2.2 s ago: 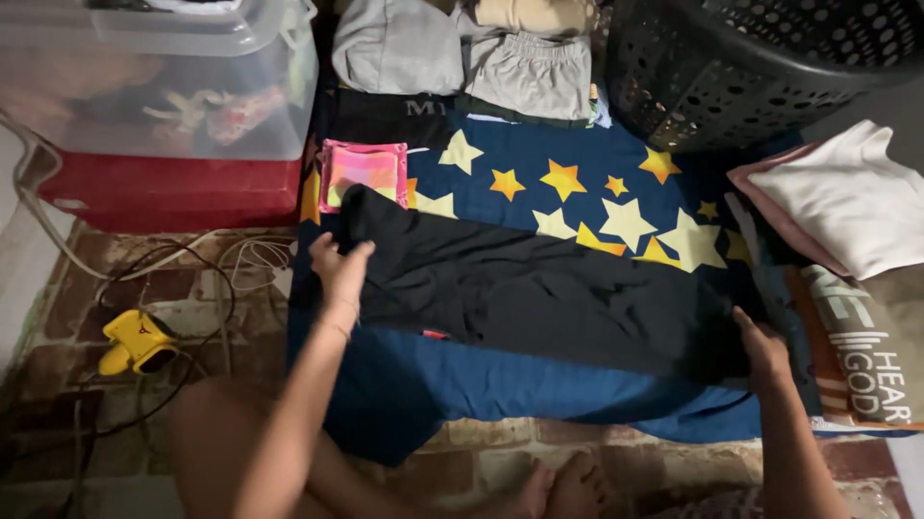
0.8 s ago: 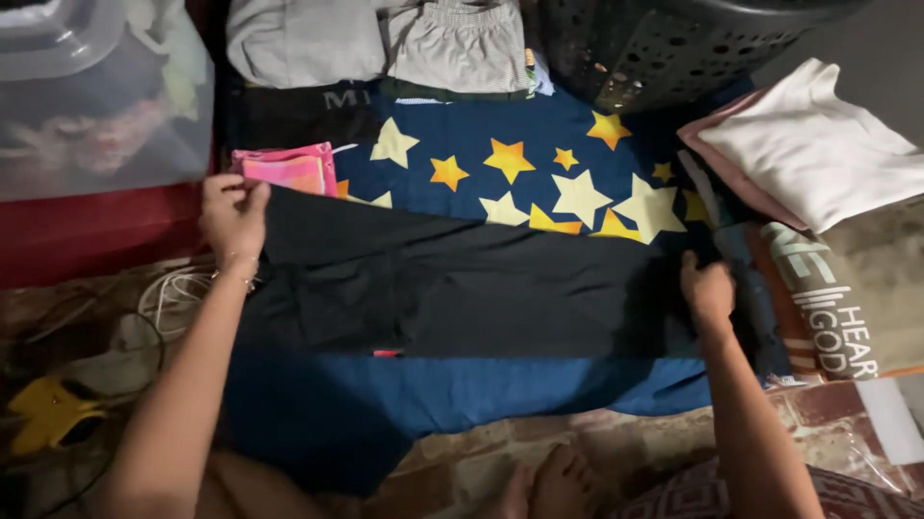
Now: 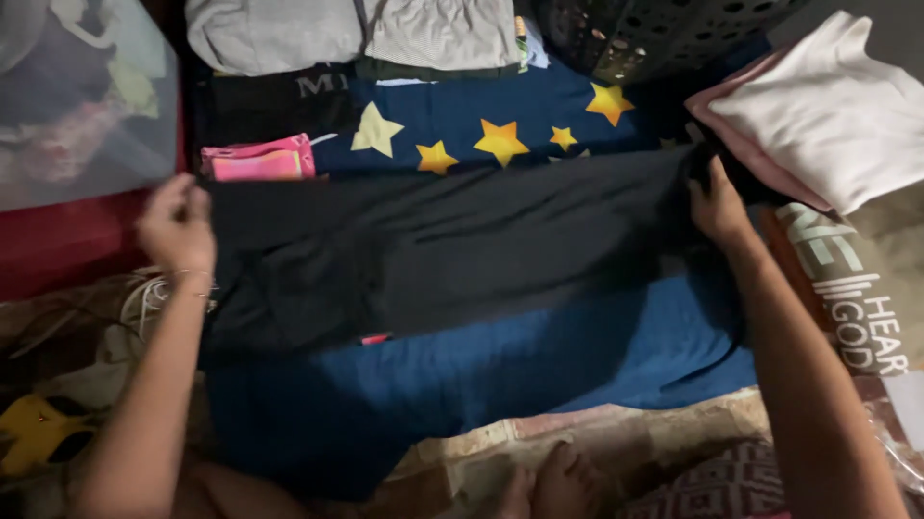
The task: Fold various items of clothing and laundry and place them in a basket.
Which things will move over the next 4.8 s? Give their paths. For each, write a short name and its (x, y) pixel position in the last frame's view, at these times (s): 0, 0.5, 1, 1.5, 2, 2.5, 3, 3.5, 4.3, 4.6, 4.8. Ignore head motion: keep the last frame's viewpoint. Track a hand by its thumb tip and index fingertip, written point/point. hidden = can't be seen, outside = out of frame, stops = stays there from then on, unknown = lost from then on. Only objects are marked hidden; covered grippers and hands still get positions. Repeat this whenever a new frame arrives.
black T-shirt with red tag: (462, 252) (471, 258) (450, 261) (461, 266) (465, 264) (455, 266) (449, 265) (455, 265) (391, 268) (386, 264) (369, 265)
left hand: (198, 190)/(184, 179) (210, 211)/(195, 192) (278, 240)/(273, 198) (310, 293)/(303, 268) (277, 239)/(263, 244) (270, 249)/(256, 244) (320, 259)/(290, 220) (407, 260)/(396, 217) (405, 236)/(415, 228) (422, 227)/(414, 246) (415, 218)/(394, 208)
right hand: (689, 180)/(710, 149) (677, 206)/(698, 183) (587, 215)/(586, 205) (394, 313)/(365, 277) (377, 226)/(392, 223) (375, 234)/(391, 210) (465, 222)/(469, 193) (639, 216)/(656, 187) (505, 240)/(515, 211) (416, 306)/(414, 286) (397, 310)/(401, 286)

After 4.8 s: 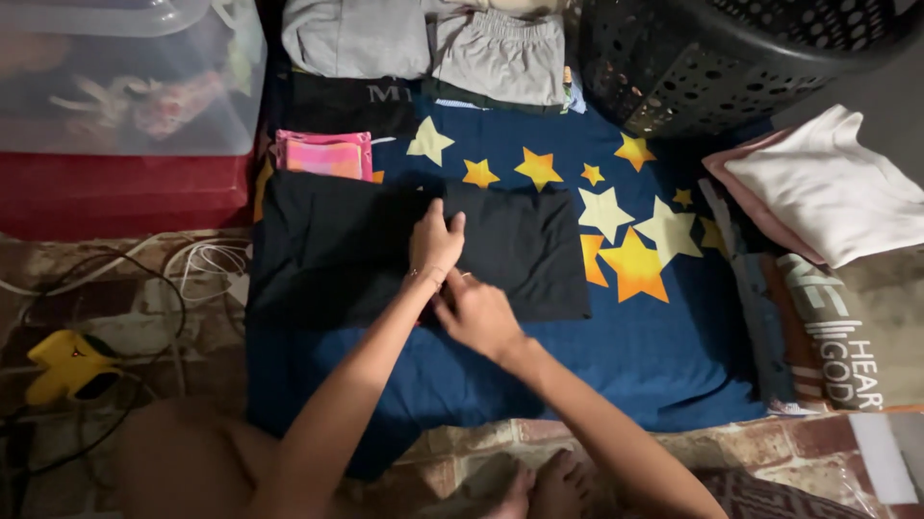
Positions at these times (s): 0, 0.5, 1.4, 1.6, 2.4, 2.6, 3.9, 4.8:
black T-shirt with red tag: (419, 252) (418, 256) (382, 247) (364, 243) (356, 258) (370, 259) (490, 294) (508, 303)
left hand: (464, 217)/(443, 205) (478, 250)/(458, 214) (355, 197)/(384, 199) (274, 199)/(315, 209) (358, 235)/(342, 197) (351, 232)/(327, 196) (462, 237)/(443, 210) (459, 277)/(440, 273)
right hand: (445, 295)/(451, 273) (555, 249)/(582, 224) (384, 209)/(410, 192) (297, 247)/(324, 225) (373, 243)/(370, 204) (408, 228)/(418, 198) (536, 265)/(552, 233) (550, 298)/(543, 290)

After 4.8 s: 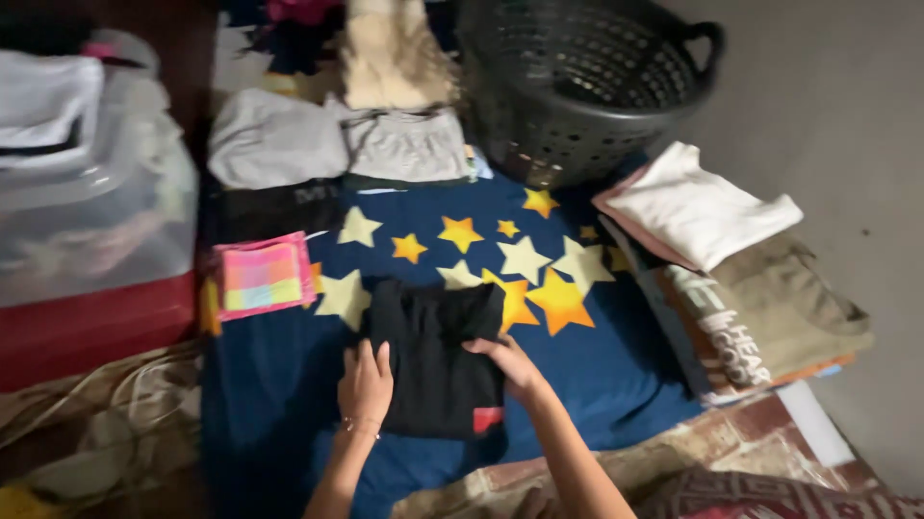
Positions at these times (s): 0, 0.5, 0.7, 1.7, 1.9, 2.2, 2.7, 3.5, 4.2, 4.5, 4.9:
black T-shirt with red tag: (436, 358) (725, 173) (697, 220) (740, 294) (752, 295) (750, 295) (744, 285) stops
teal boxer briefs: hidden hidden hidden hidden hidden hidden hidden (522, 136) (547, 105) (634, 42) (613, 189)
black plastic laundry basket: (585, 79) (585, 79) (585, 79) (585, 79) (585, 79) (585, 79) (585, 79) (550, 81) (549, 86) (556, 82) (567, 96)
left hand: (387, 344)/(370, 345) (642, 134)/(632, 110) (679, 234)/(682, 199) (665, 240)/(661, 216) (694, 271)/(696, 237) (687, 290)/(705, 267) (612, 188)/(632, 171) (542, 196)/(531, 206) (538, 195)/(530, 207) (549, 193)/(539, 198) (575, 205)/(570, 161)
right hand: (470, 344)/(464, 337) (759, 191)/(752, 180) (722, 236)/(712, 228) (794, 330)/(776, 315) (804, 327)/(841, 337) (712, 275)/(732, 255) (636, 202)/(659, 162) (522, 192)/(517, 188) (585, 81)/(605, 63) outside (636, 103)/(638, 70)

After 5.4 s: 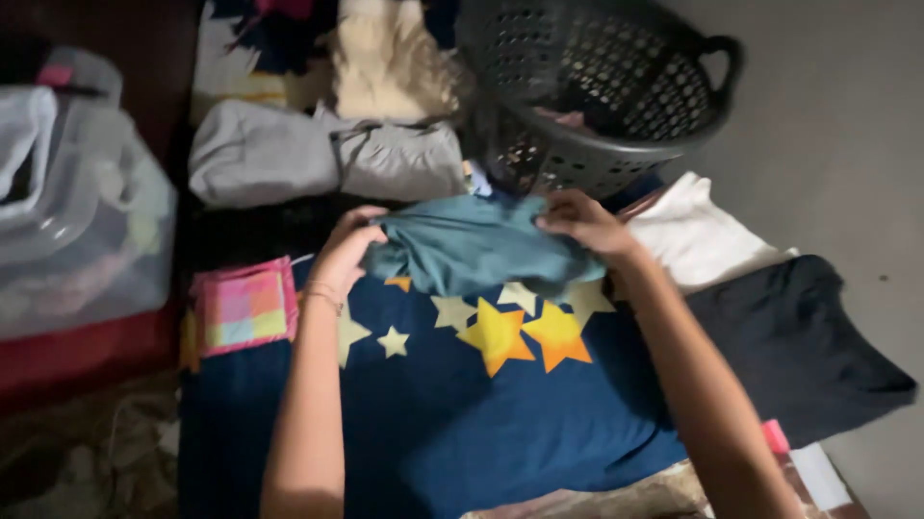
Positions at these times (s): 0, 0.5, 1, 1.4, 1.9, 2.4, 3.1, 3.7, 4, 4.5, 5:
teal boxer briefs: (484, 245) (431, 258) (500, 335) (490, 323) (488, 314) (502, 322) (485, 272) (475, 252) (504, 226) (493, 270) (521, 277)
left hand: (392, 245)/(389, 218) (429, 326)/(428, 295) (429, 314)/(438, 281) (410, 300)/(398, 273) (404, 300)/(407, 287) (404, 311)/(415, 292) (345, 235)/(353, 240) (361, 209)/(335, 206) (441, 174)/(454, 167) (481, 182)/(472, 179) (500, 213)/(474, 213)
right hand: (548, 229)/(549, 207) (497, 308)/(515, 269) (570, 361)/(567, 366) (568, 307)/(577, 291) (542, 306)/(541, 299) (570, 301)/(559, 292) (616, 249)/(617, 249) (612, 218)/(623, 206) (562, 184)/(572, 164) (510, 201)/(500, 186) (511, 196)/(522, 201)

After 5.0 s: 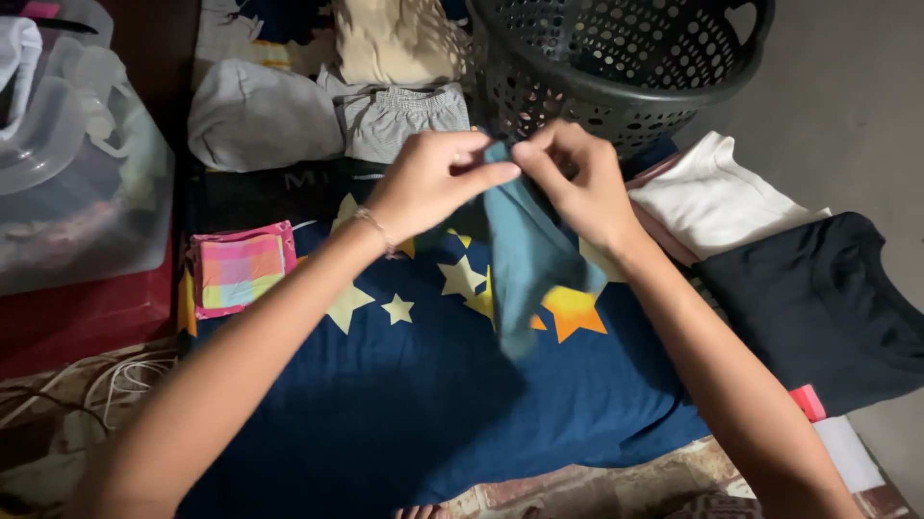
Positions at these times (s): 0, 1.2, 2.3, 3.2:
teal boxer briefs: (531, 242) (468, 223) (441, 306) (439, 280)
left hand: (512, 169)/(483, 173) (427, 190)/(419, 172) (371, 373)/(418, 333) (406, 252)/(390, 242)
right hand: (522, 157)/(533, 164) (528, 198)/(526, 199) (514, 270)/(519, 262) (491, 307)/(488, 289)

